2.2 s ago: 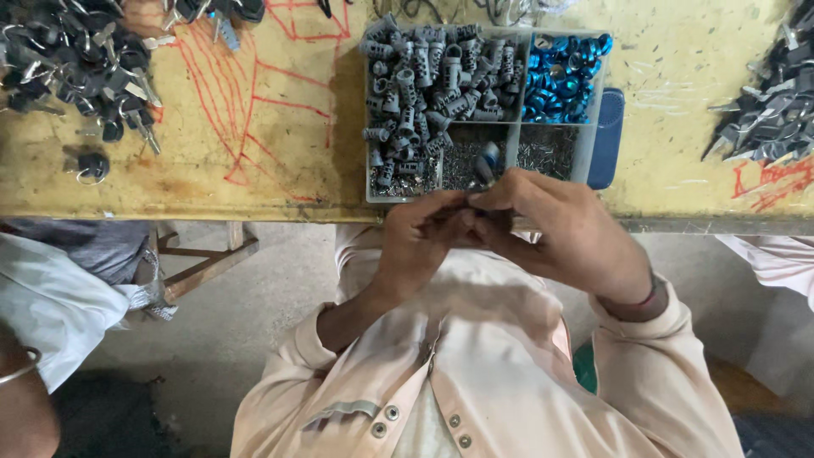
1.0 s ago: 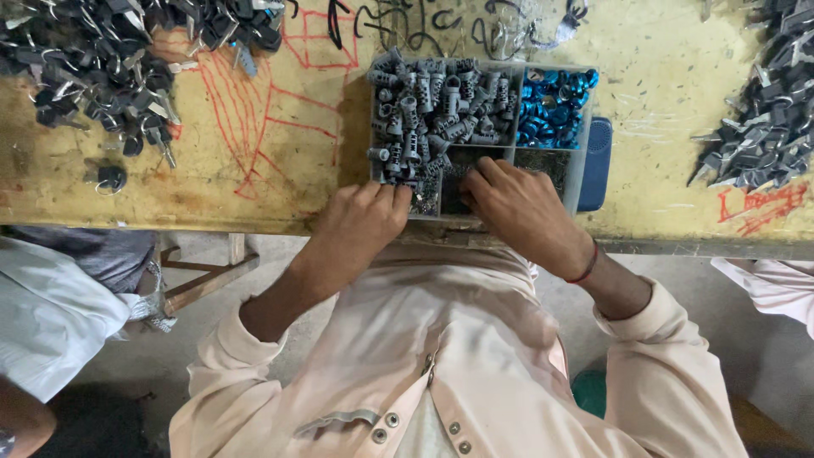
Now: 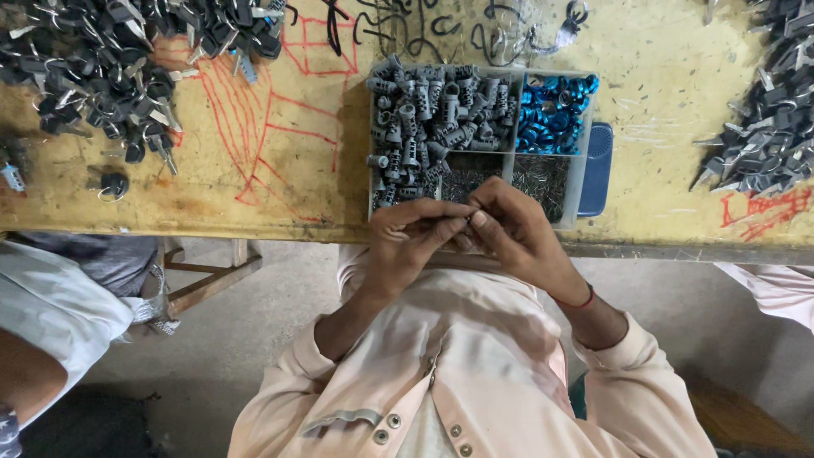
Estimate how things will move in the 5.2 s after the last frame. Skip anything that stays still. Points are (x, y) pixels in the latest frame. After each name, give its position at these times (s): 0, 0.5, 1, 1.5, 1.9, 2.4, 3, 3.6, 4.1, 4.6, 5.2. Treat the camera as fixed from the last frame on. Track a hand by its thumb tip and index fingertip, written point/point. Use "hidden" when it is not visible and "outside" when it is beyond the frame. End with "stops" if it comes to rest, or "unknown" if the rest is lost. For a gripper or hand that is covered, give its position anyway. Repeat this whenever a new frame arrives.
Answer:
grey lock cylinder: hidden hidden hidden hidden hidden hidden hidden hidden (479, 224) (469, 233) (466, 237)
left hand: (457, 221)/(464, 210) (454, 227)/(460, 213) (459, 230)/(466, 217) (461, 230)/(465, 224) (465, 227)/(467, 223) (470, 221)/(475, 215) (460, 240)/(464, 234) (453, 275)/(459, 274) (449, 242)/(453, 238) (459, 238)/(451, 239) (471, 246)/(470, 230)
right hand: (475, 217)/(473, 216) (474, 223)/(469, 225) (479, 227)/(483, 222) (521, 215)/(528, 205) (530, 203)/(540, 196) (483, 226)/(493, 219) (475, 244)/(472, 237) (453, 193)/(445, 174) (478, 238)/(474, 213) (483, 230)/(474, 220) (533, 162)/(531, 148)

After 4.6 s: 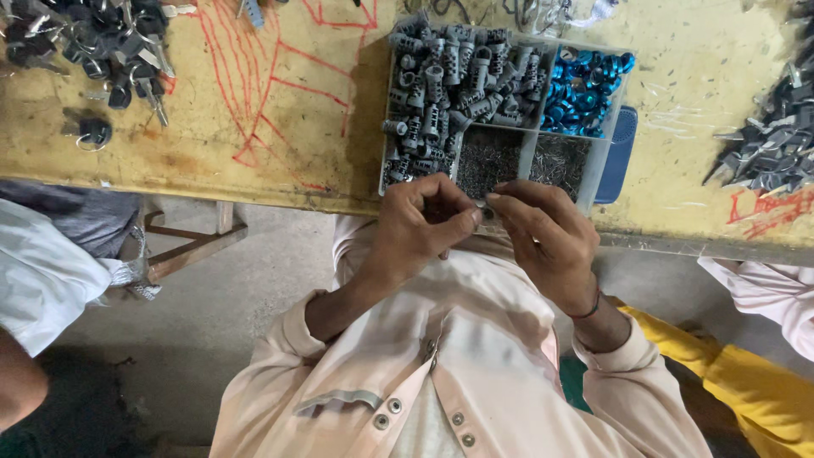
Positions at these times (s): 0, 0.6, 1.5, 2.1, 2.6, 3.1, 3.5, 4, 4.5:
grey lock cylinder: (487, 211) (492, 213) (515, 209) (510, 226) (497, 222) (497, 216) (508, 209) (612, 163) (710, 120)
blue metal cap: hidden hidden (562, 181) (500, 223) (500, 216) (500, 213) (511, 204) hidden hidden
pair of black-headed keys on a ring: hidden hidden hidden hidden hidden hidden (756, 192) (717, 163) (682, 137)
left hand: (476, 216)/(467, 217) (488, 225)/(489, 208) (498, 224)/(505, 212) (488, 247)/(504, 226) (496, 228)/(505, 206) (499, 225)/(505, 205) (505, 221)/(517, 197) (510, 245)/(513, 231) (407, 181)/(412, 178)
right hand: (501, 209)/(496, 198) (561, 141)/(562, 125) (577, 188)/(581, 167) (517, 228)/(519, 206) (730, 90)/(789, 50) (728, 128)/(744, 118) (785, 148)/(755, 159) (544, 249)/(517, 198) (667, 162)/(692, 120)

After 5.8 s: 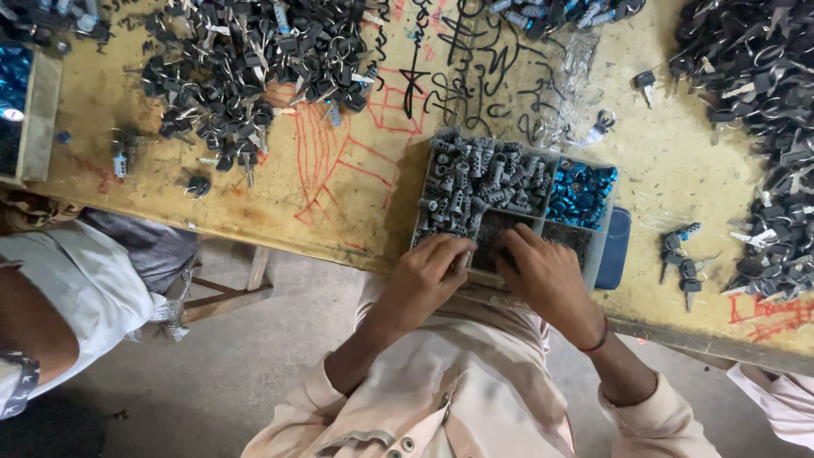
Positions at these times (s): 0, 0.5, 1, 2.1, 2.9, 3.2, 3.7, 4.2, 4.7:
left hand: (465, 265)/(470, 245) (465, 251)/(475, 234) (458, 251)/(465, 245) (442, 248)/(444, 237) (490, 267)/(493, 258) (493, 272)/(496, 266) (498, 273)/(500, 268) (493, 263)/(499, 261) (486, 278)/(488, 269)
right hand: (497, 258)/(499, 247) (508, 252)/(509, 243) (512, 243)/(512, 234) (508, 247)/(514, 236) (507, 272)/(512, 259) (523, 269)/(526, 253) (547, 264)/(549, 258) (511, 269)/(521, 264) (506, 280)/(507, 280)

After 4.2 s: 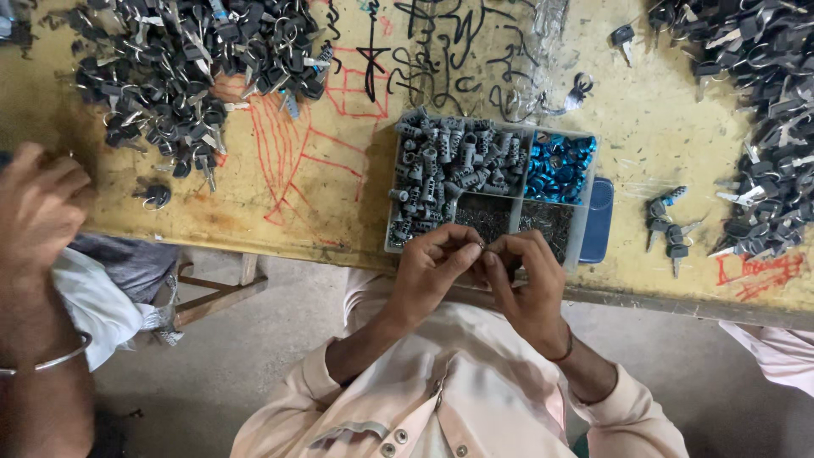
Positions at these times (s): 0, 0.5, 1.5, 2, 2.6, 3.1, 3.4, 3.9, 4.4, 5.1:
grey lock cylinder: hidden hidden hidden (500, 247) (488, 269) (483, 277) (473, 272) (479, 291) (485, 277) (489, 276)
blue metal cap: hidden hidden hidden hidden hidden hidden hidden hidden (570, 205) (507, 274)
left hand: (473, 249)/(480, 246) (466, 267)/(468, 256) (468, 289)/(473, 286) (470, 279)/(475, 274) (476, 275)/(472, 275) (471, 285)/(465, 284) (472, 273)/(466, 272) (475, 300)/(477, 285) (483, 288)/(483, 278) (476, 298)/(480, 284)
right hand: (492, 254)/(502, 248) (488, 265)/(489, 265) (489, 231)/(497, 217) (500, 256)/(510, 241) (503, 267)/(489, 251) (503, 279)/(482, 264) (501, 281)/(480, 260) (559, 186)/(561, 175) (571, 213)/(568, 195) (516, 275)/(519, 265)

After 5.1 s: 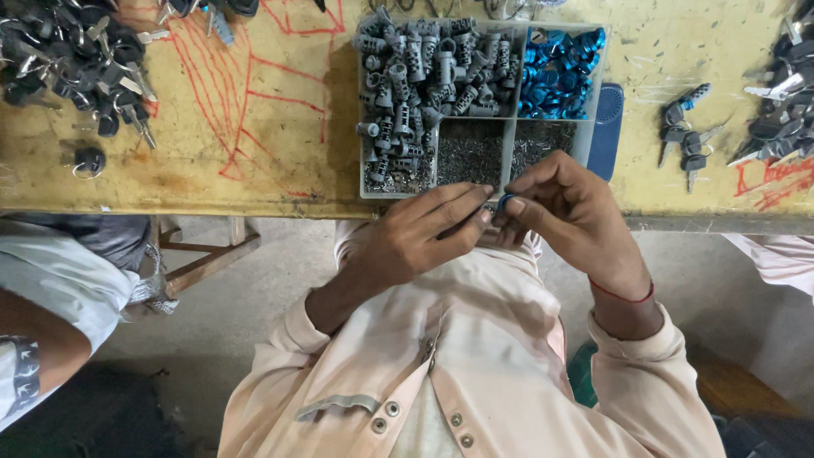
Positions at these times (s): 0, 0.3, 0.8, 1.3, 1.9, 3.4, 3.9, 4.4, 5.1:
grey lock cylinder: (485, 207) (472, 209) (450, 195) (462, 208) (475, 219) (482, 219) (473, 215) (475, 211) (477, 205)
blue metal cap: (506, 204) (482, 201) (463, 194) (475, 208) (488, 221) (494, 221) (485, 216) (484, 211) (487, 201)
pair of black-headed keys on a ring: (693, 153) (693, 153) (693, 153) (693, 153) (537, 189) (512, 202) (509, 207) (505, 209) (503, 189)
left hand: (471, 234)/(476, 218) (459, 237)/(462, 217) (454, 202)/(456, 180) (469, 219)/(472, 198) (469, 231)/(483, 202) (490, 232)/(488, 202) (478, 225)/(484, 195) (473, 217)/(485, 191) (491, 218)/(483, 184)
right hand: (516, 203)/(519, 191) (486, 208)/(500, 202) (669, 147)/(709, 112) (669, 172)/(710, 161) (537, 204)/(573, 195) (477, 234)/(505, 198) (510, 222)/(514, 185) (505, 214)/(511, 190) (472, 223)/(516, 162)

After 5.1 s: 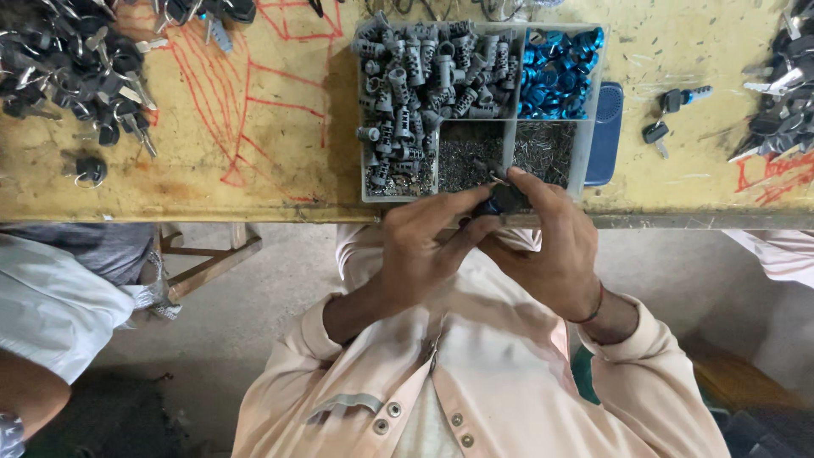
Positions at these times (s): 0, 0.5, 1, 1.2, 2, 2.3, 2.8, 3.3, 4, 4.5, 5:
grey lock cylinder: (478, 210) (575, 160) (685, 104) stops
pair of black-headed keys on a ring: (505, 195) (608, 140) (711, 86) stops
left hand: (493, 223)/(485, 189) (462, 218)/(458, 219) (401, 193)/(394, 187) (391, 195)/(395, 180) (395, 197)/(394, 190) (392, 197)/(395, 189) (445, 187)/(445, 176) (467, 192)/(471, 175) (461, 191)/(457, 157) (467, 208)/(472, 203) (471, 189)/(476, 183)
right hand: (473, 227)/(516, 167) (754, 135)/outside (575, 186)/(567, 175) (462, 194)/(472, 186) (467, 176)/(472, 163) (474, 163)/(481, 149) (493, 155)/(494, 151) (490, 179)/(488, 175) (480, 185)/(481, 173) (484, 205)/(495, 185) (487, 182)/(492, 169)

